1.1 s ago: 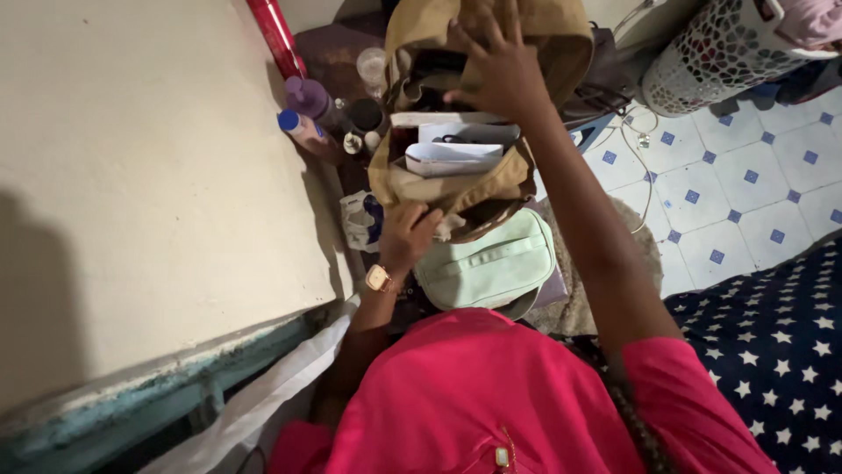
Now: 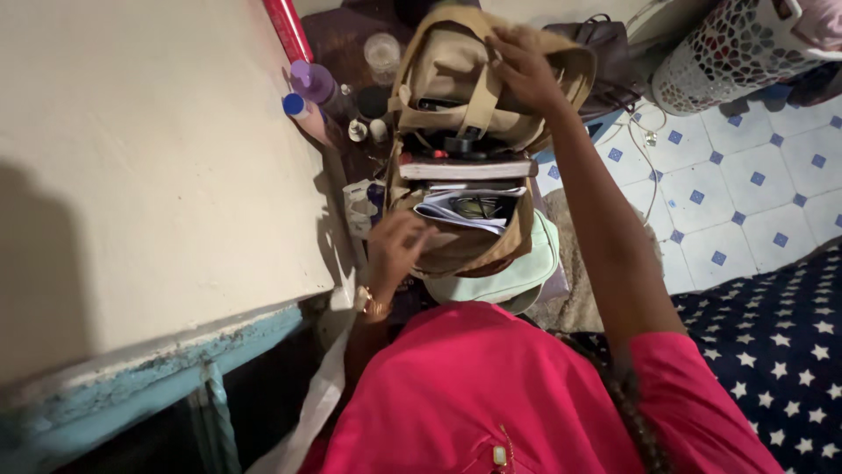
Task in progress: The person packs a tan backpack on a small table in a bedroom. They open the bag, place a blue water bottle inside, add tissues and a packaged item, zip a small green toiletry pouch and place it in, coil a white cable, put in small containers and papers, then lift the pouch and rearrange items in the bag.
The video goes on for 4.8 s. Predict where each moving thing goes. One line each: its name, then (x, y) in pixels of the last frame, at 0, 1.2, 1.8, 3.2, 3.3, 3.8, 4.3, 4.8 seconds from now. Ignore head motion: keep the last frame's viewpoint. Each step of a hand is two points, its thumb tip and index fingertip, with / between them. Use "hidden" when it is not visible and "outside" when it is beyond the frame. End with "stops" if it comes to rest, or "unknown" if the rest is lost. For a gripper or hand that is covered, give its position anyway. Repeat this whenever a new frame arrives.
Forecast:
tan backpack: (474, 138) (455, 128) stops
stack of white papers: (467, 211) (485, 194) (486, 183) (523, 217) (510, 211) (515, 213) (613, 214) (608, 236)
left hand: (439, 233)/(425, 227) (409, 203)/(410, 197) (446, 127)/(440, 114) (399, 221)/(427, 199) (390, 220)/(418, 197) (470, 252)/(497, 212) (451, 217)/(443, 194) (465, 262)/(441, 208)
right hand: (495, 66)/(490, 41) (555, 177)/(572, 164) (672, 198)/(670, 197) (603, 236)/(609, 216) (583, 226)/(596, 208) (572, 201)/(561, 189) (623, 228)/(705, 214) (623, 275)/(630, 265)

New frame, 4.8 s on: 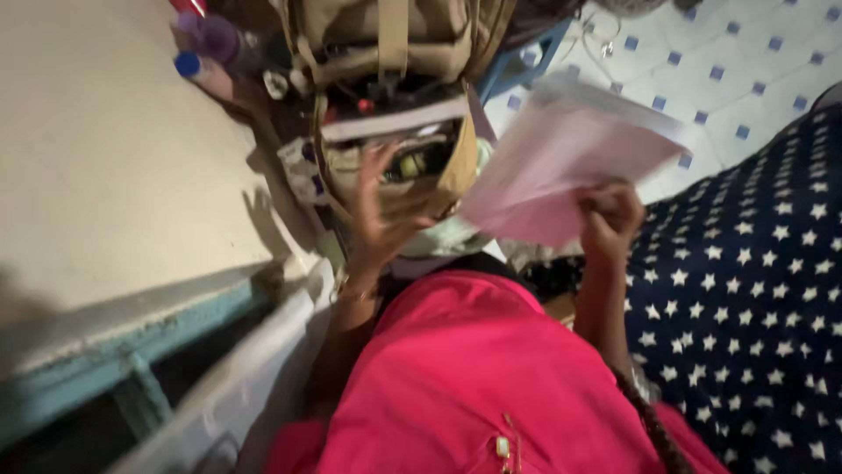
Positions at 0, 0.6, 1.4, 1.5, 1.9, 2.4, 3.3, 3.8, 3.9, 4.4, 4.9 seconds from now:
stack of white papers: (568, 165) (426, 225) (372, 91) stops
mint green toiletry pouch: (447, 234) (477, 179) (469, 187) (477, 193) (501, 196) (506, 187) (524, 169) (580, 166) (585, 153) outside outside
left hand: (420, 220)/(383, 166) (398, 233)/(385, 206) (492, 162)/(507, 150) (519, 156)/(530, 154) (528, 162)/(530, 158) (519, 132)/(522, 129) (512, 110)/(487, 111) (515, 145)/(508, 119) (511, 146)/(491, 112) (503, 54)/(456, 22) outside
right hand: (588, 203)/(592, 191) (501, 188)/(501, 152) (505, 183)/(509, 180) (519, 180)/(524, 177) (544, 177)/(546, 172) (515, 233)/(518, 233) (539, 168)/(515, 162) (590, 155)/(562, 147) (595, 127)/(560, 122) outside outside

